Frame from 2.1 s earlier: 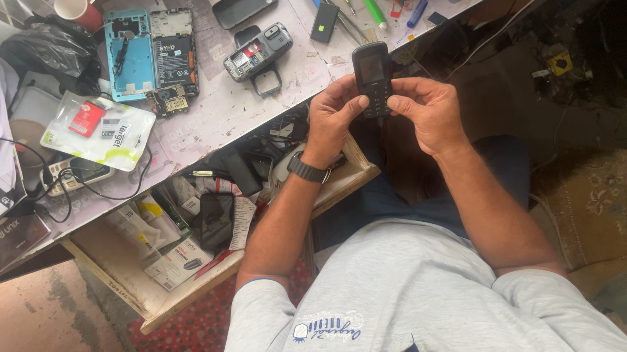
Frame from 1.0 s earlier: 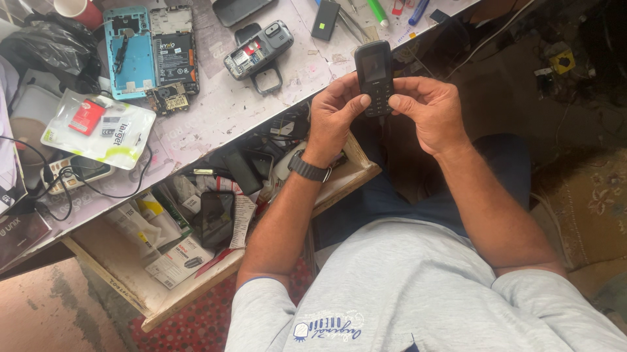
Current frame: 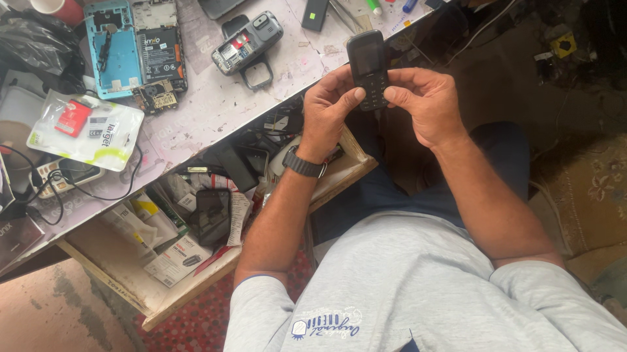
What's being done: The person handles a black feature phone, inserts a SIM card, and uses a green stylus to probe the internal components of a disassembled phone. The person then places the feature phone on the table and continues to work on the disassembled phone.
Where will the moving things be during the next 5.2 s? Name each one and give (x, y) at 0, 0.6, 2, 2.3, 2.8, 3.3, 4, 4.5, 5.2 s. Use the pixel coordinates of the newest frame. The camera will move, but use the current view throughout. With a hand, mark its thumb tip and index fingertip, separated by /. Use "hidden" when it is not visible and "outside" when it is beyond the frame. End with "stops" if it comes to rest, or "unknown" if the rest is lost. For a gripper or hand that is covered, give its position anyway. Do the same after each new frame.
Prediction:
black feature phone: (369, 70) (343, 85) (351, 72) (356, 64) (361, 65) (333, 121) (311, 136) (324, 133) (355, 128)
black charging cable plug: (377, 115) (351, 128) (362, 127) (369, 122) (374, 123) (365, 163) (365, 166) (376, 170) (410, 173)
left hand: (362, 92)/(361, 64) (334, 106)/(333, 80) (340, 98)/(339, 65) (346, 91)/(346, 58) (353, 93)/(351, 59) (269, 87)/(348, 76) (242, 109)/(308, 103) (253, 99)/(321, 98) (285, 85)/(353, 90)
right hand: (387, 93)/(386, 75) (358, 106)/(357, 90) (372, 96)/(369, 76) (381, 95)/(377, 71) (386, 94)/(382, 72) (365, 136)/(364, 122) (350, 164)/(359, 154) (360, 161)/(372, 157) (396, 164)/(410, 165)

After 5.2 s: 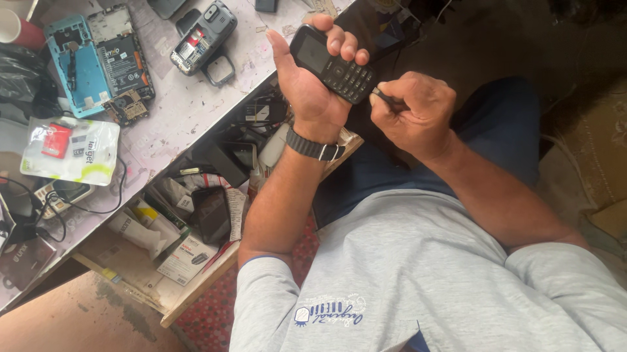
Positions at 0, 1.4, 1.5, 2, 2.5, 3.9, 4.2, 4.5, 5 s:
black feature phone: (333, 65) (416, 69) (417, 70) (383, 48) (372, 49) (320, 38) (304, 40) (309, 41) (306, 31)
black charging cable plug: (386, 98) (458, 72) (459, 71) (435, 85) (408, 81) outside outside outside outside
left hand: (265, 33)/(324, 27) (393, 35)/(432, 38) (392, 36)/(433, 40) (344, 19)/(381, 1) (328, 23)/outside (284, 8)/outside (267, 11)/outside (274, 12)/outside (270, 2)/outside
right hand: (374, 92)/(384, 90) (456, 83)/(460, 65) (458, 82)/(460, 64) (427, 93)/(442, 76) (401, 95)/(418, 77) outside unknown

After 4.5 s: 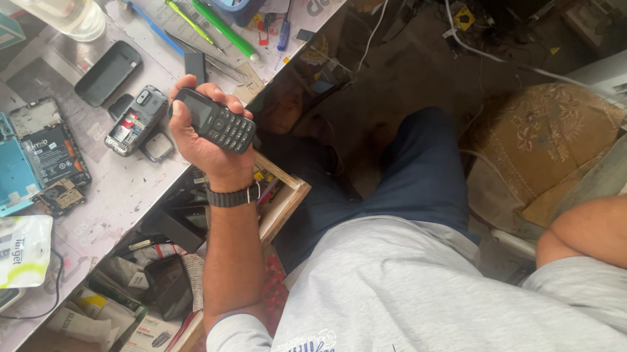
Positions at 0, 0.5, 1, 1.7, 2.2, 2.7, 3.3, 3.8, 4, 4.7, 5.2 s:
black feature phone: (216, 121) (209, 115) (221, 104) (222, 107) (216, 109) (210, 116) (216, 109) (220, 111) (231, 110) (239, 86) (240, 85)
black charging cable plug: (428, 16) outside (285, 113) (255, 127) (257, 122) (255, 130) (258, 133) (260, 149) (265, 149) (272, 126) (274, 124)
left hand: (174, 103)/(189, 79) (167, 98)/(183, 73) (187, 86)/(191, 64) (190, 91)/(194, 68) (183, 97)/(176, 74) (180, 106)/(171, 81) (181, 94)/(184, 67) (162, 99)/(206, 63) (177, 98)/(224, 59) (234, 99)/(231, 66) (239, 99)/(231, 69)
right hand: (557, 43)/(555, 28) outside (291, 120)/(293, 106) (256, 135)/(258, 122) (258, 127)/(260, 118) (255, 134)/(258, 127) (258, 140)/(262, 124) (266, 132)/(252, 131) (265, 132)/(256, 133) (269, 111)/(262, 105) (272, 110)/(264, 103)

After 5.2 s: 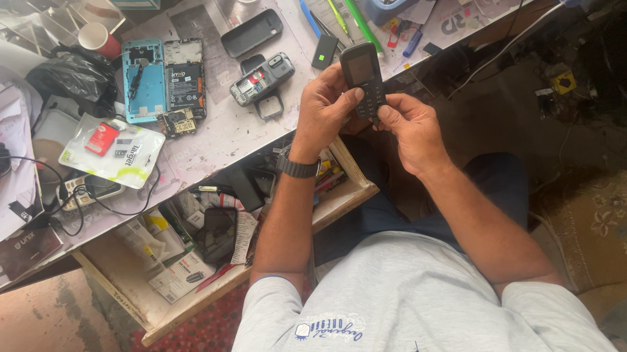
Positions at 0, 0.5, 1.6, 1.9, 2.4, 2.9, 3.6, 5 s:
black feature phone: (363, 80) (364, 78) (357, 75) (357, 75) (356, 76) (357, 77) (359, 78) (332, 81)
black charging cable plug: (377, 123) (377, 122) (372, 120) (372, 121) (371, 121) (371, 121) (372, 121) (343, 124)
left hand: (361, 91)/(362, 63) (361, 89)/(361, 60) (356, 87)/(352, 57) (356, 87)/(352, 57) (355, 87)/(352, 59) (355, 89)/(353, 60) (356, 87)/(355, 60) (318, 72)/(352, 85)
right hand: (382, 110)/(375, 102) (382, 108)/(376, 99) (370, 119)/(368, 111) (370, 119)/(368, 111) (369, 119)/(367, 110) (369, 121)/(367, 112) (371, 120)/(370, 108) (347, 86)/(341, 71)

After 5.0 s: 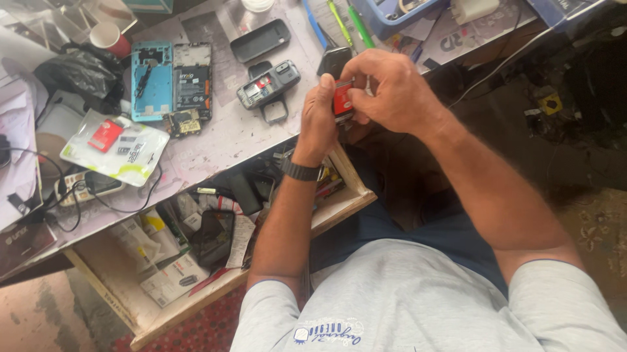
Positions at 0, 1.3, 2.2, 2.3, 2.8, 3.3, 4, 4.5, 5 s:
black feature phone: (338, 86) (342, 68) (336, 76) (336, 75) (339, 83) (333, 84) (308, 76) (302, 75) (292, 80)
black charging cable plug: (346, 128) hidden (338, 122) (338, 121) (337, 127) (333, 129) (329, 118) (325, 116) (324, 112)
lime green stylus tool: (340, 23) hidden (371, 40) (371, 43) (376, 33) (368, 40) (348, 20) (333, 22) (333, 22)
red phone battery: (342, 100) hidden (337, 88) (337, 87) (343, 95) (335, 95) (316, 85) (309, 84) (300, 84)
left hand: (324, 77)/(356, 92) (367, 82)/(327, 38) (316, 64)/(346, 59) (316, 64)/(346, 60) (327, 68)/(350, 72) (314, 66)/(345, 74) (304, 66)/(317, 53) (290, 67)/(311, 52) (273, 76)/(292, 55)
right hand: (353, 90)/(347, 77) outside (351, 51)/(357, 46) (351, 54)/(356, 47) (359, 49)/(364, 42) (352, 48)/(357, 40) (363, 41)/(367, 20) (403, 26)/(402, 17) (367, 64)/(368, 48)

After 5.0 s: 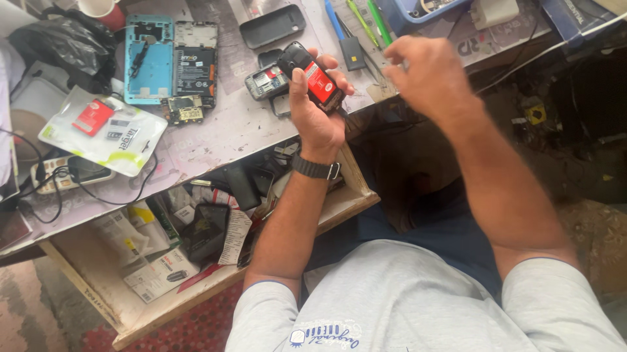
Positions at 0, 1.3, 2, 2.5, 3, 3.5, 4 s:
black feature phone: (312, 78) (343, 75) (350, 75) (356, 78) (355, 80) (358, 86) (358, 88)
black charging cable plug: (342, 114) (354, 121) (353, 122) (356, 123) hidden hidden hidden
metal tweezers: (362, 53) (428, 49) (422, 70) (420, 77) (410, 81) (420, 54) (410, 41)
red phone battery: (319, 83) (347, 85) (353, 88) (358, 90) (357, 93) (359, 98) (360, 102)
left hand: (294, 72)/(313, 51) (319, 60)/(358, 49) (330, 60)/(366, 52) (337, 62)/(373, 60) (340, 62)/(372, 69) (344, 67)/(373, 78) (348, 68)/(377, 81)
right hand: (388, 67)/(391, 51) (390, 62)/(390, 52) (382, 72)/(393, 62) (379, 75)/(386, 72) (375, 75)/(383, 77) (379, 68)/(390, 65) (383, 68)/(390, 57)

